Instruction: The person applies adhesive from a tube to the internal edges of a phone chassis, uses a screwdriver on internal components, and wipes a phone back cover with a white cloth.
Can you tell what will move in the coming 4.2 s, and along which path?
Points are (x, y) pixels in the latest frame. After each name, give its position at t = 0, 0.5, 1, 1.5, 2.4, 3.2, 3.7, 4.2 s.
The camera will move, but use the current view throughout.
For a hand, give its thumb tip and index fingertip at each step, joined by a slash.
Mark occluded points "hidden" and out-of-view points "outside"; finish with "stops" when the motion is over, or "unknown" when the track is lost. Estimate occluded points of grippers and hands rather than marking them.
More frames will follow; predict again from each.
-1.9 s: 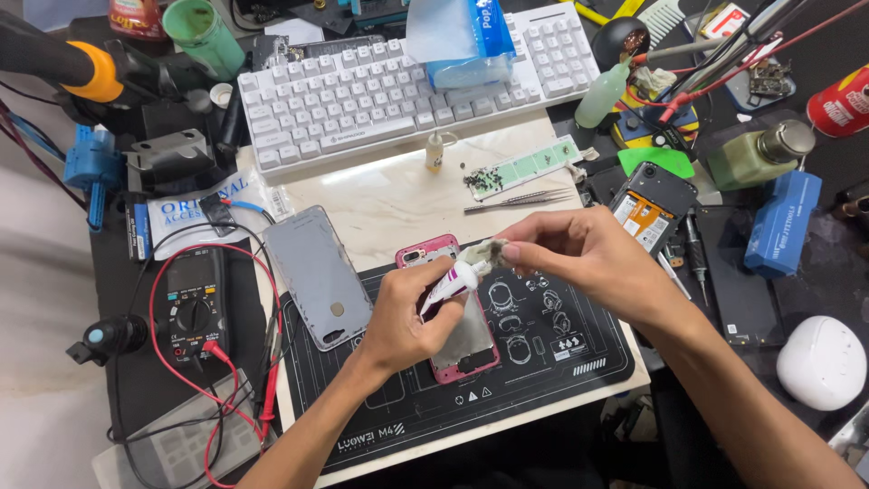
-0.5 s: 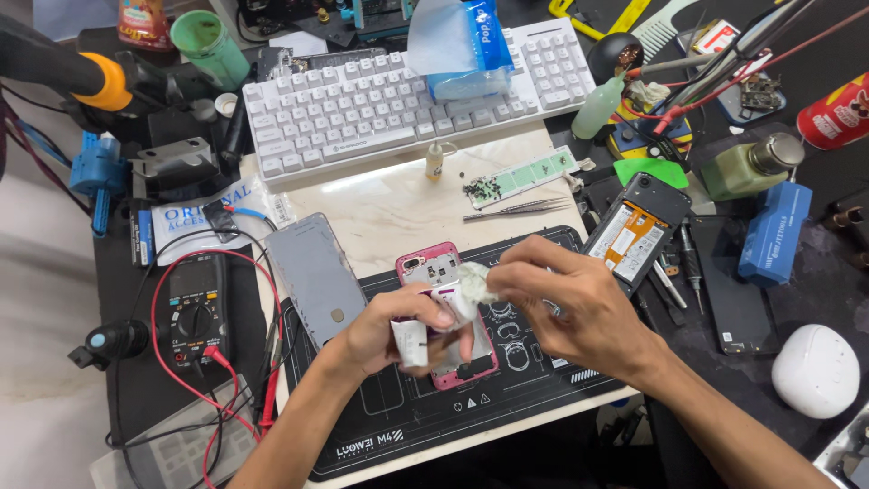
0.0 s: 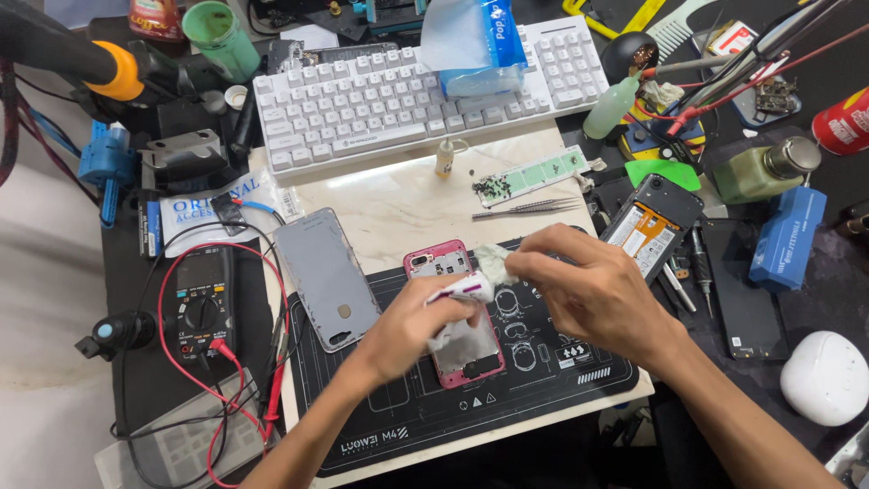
white and purple glue tube: (459, 292) (456, 303) (457, 308) (479, 314) (357, 217) (374, 219) (366, 209) (366, 209)
crumpled white tissue: (493, 264) (489, 276) (492, 239) (575, 161) (592, 146) stops
black phone with exposed battery and orange flex cable: (649, 231) (649, 231) (649, 231) (649, 231) (625, 239) (665, 216) (740, 196) (823, 205)
left hand: (465, 308)/(478, 313) (471, 310)/(482, 321) (470, 277)/(510, 318) (498, 285)/(537, 334) (374, 224)/(383, 197) (403, 211)/(391, 169) (520, 234)/(520, 218) (592, 204)/(618, 192)
right hand: (539, 283)/(512, 261) (513, 286)/(517, 274) (532, 256)/(527, 241) (601, 181)/(606, 176) (615, 240)/(616, 205) (594, 242)/(657, 170) (721, 209)/(743, 147) (804, 228)/(813, 132)

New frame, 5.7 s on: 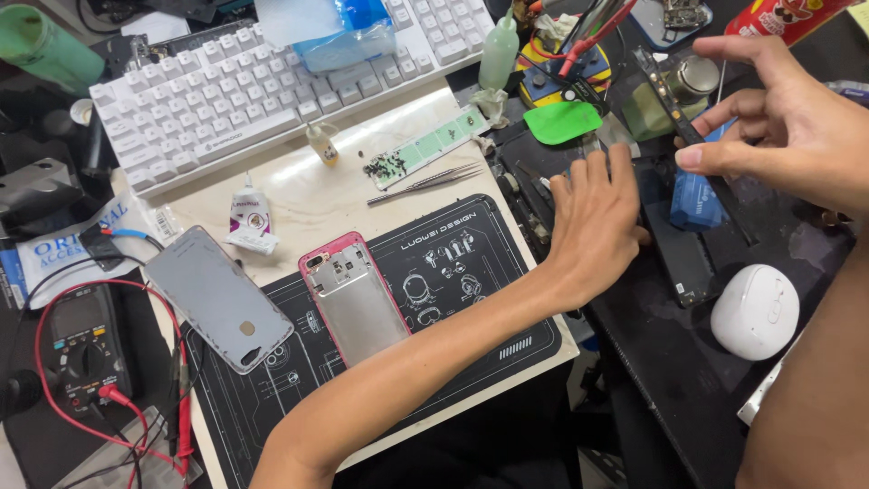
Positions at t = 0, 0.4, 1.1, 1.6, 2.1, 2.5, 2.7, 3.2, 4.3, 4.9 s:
black phone with exposed battery and orange flex cable: (693, 140) (666, 137) (558, 200) (566, 211) stops
dark precision screwdriver: hidden (599, 207) (415, 217) (512, 170) (524, 142) (509, 161) (501, 179) (448, 246) (458, 235) (457, 234)
left hand: (634, 233)/(624, 167) (611, 204)/(604, 176) (437, 193)/(422, 167) (494, 161)/(478, 126) (405, 162)/(426, 117) (380, 188)/(401, 146) (368, 199)/(383, 168) (333, 236)/(339, 225) (343, 223)/(346, 203) (351, 199)/(363, 181)
right hand: (688, 168)/(707, 47) (660, 168)/(681, 61) (536, 223)/(560, 141) (510, 202)/(517, 183) (517, 176)/(535, 169) (494, 179)/(501, 159) (486, 189)/(489, 173) (442, 255)/(434, 222) (452, 243)/(446, 216) (451, 244)/(445, 217)

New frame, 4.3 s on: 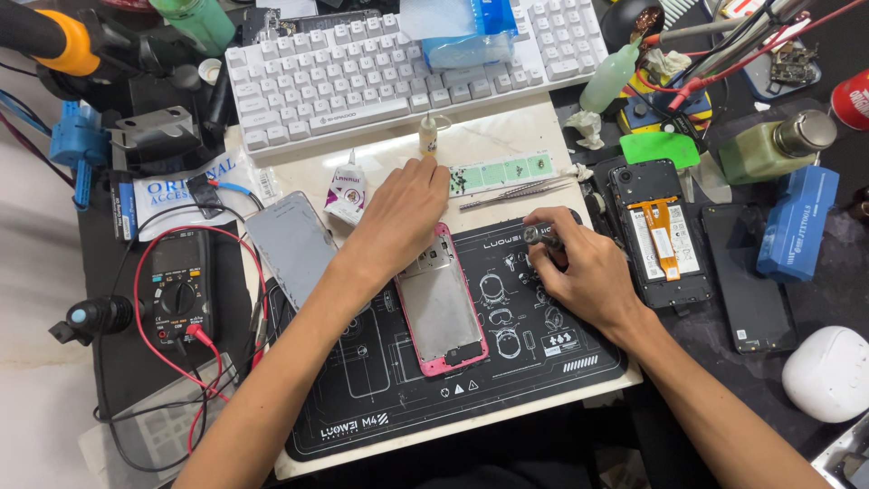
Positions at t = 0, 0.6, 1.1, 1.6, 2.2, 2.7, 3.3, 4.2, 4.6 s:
dark precision screwdriver: (543, 239) (542, 238) (540, 242) (538, 238) (543, 214) (493, 234) (466, 265) (465, 236) (466, 236)
left hand: (431, 207)/(439, 188) (445, 185)/(460, 170) (507, 169)/(509, 167) (513, 165)/(514, 162) (429, 240)/(424, 227) (397, 260)/(411, 270) (396, 269)/(410, 282) (418, 288)/(432, 257) (418, 286)/(434, 254)
right hand: (534, 246)/(534, 219) (532, 246)/(532, 220) (532, 250)/(532, 221) (530, 246)/(530, 219) (546, 222)/(537, 205) (479, 252)/(487, 224) (459, 285)/(465, 251) (473, 254)/(478, 221) (457, 256)/(484, 220)

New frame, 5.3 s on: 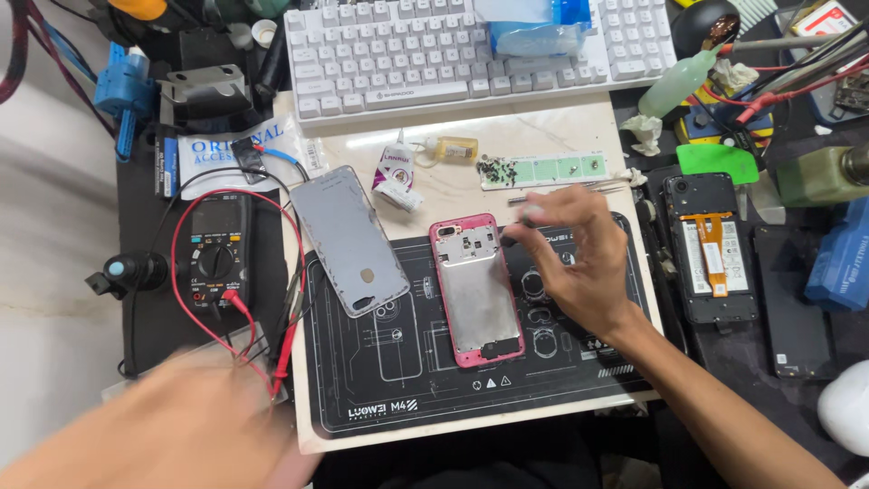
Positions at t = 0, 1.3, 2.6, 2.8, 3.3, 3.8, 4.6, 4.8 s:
dark precision screwdriver: (520, 224) (507, 213) (608, 178) (609, 176) (610, 178) (617, 175) (625, 210) (608, 231)
left hand: (248, 393)/(314, 321) (322, 231)/(339, 206) (564, 165)/(557, 167) (557, 166)/(560, 165) (556, 159)/(562, 149) (553, 157)/(561, 152) (503, 203)/(500, 223) (504, 218)/(505, 237)
right hand: (515, 231)/(534, 209) (518, 225)/(524, 204) (615, 173)/(633, 150) (616, 173)/(634, 150) (616, 179)/(636, 156) (624, 173)/(644, 147) (647, 215)/(717, 203) (625, 246)/(701, 237)

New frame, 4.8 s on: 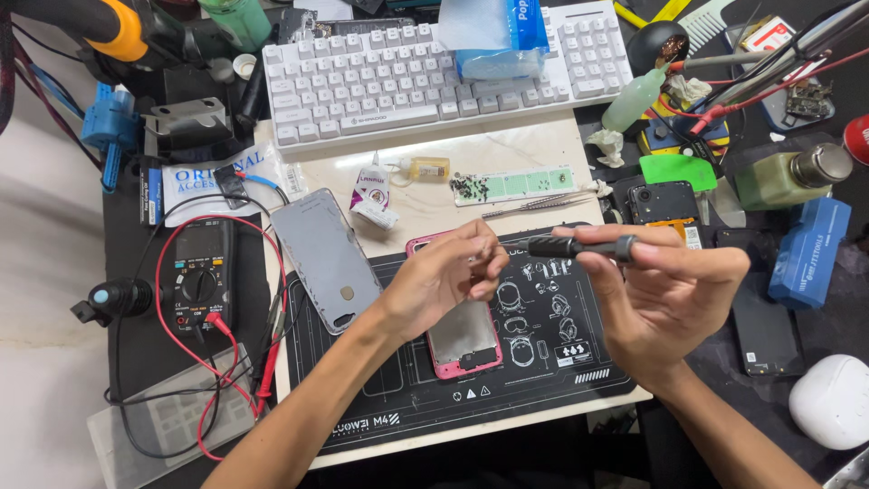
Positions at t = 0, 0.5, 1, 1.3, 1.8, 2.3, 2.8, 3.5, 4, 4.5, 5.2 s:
dark precision screwdriver: (574, 247) (553, 257) (551, 260) (546, 265) (524, 224) (430, 240) (425, 247) (427, 240) (431, 243) (425, 254) (577, 136)
left hand: (483, 238)/(485, 256) (487, 240)/(490, 262) (488, 240)/(491, 262) (489, 241)/(488, 262) (435, 197)/(440, 198) (416, 250)/(398, 227) (420, 255)/(402, 215) (421, 255)/(401, 207) (422, 255)/(400, 207) (419, 256)/(400, 207) (444, 253)/(423, 232)
right hand: (591, 260)/(656, 250) (564, 271)/(621, 261) (561, 273)/(617, 262) (546, 279)/(597, 268) (532, 233)/(556, 218) (443, 245)/(442, 225) (435, 256)/(434, 236) (434, 251)/(439, 230) (435, 254)/(445, 231) (429, 262)/(429, 244) (590, 126)/(626, 97)

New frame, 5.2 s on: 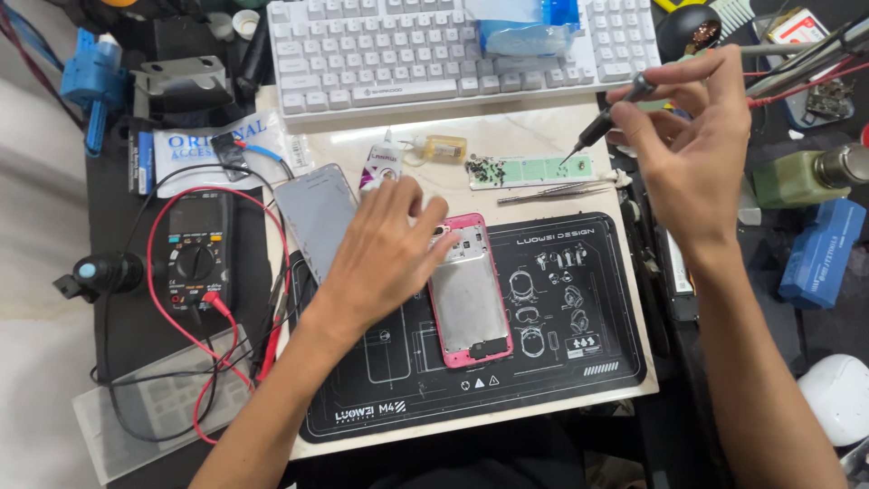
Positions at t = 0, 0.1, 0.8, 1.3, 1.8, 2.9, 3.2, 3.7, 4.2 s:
dark precision screwdriver: (606, 120) (621, 111) (596, 124) (525, 180) (503, 205) (485, 204) (488, 206) (486, 208) (471, 215)
left hand: (454, 238)/(434, 215) (465, 245)/(449, 225) (465, 240)/(456, 229) (466, 240)/(462, 230) (462, 235)/(459, 223) (459, 241)/(450, 223) stops
right hand: (620, 109)/(664, 80) (628, 96)/(670, 70) (616, 112)/(659, 84) (537, 172)/(583, 149) (510, 218)/(552, 187) (500, 209)/(517, 186) (505, 213)/(525, 190) (503, 215)/(526, 192) (476, 229)/(497, 208)

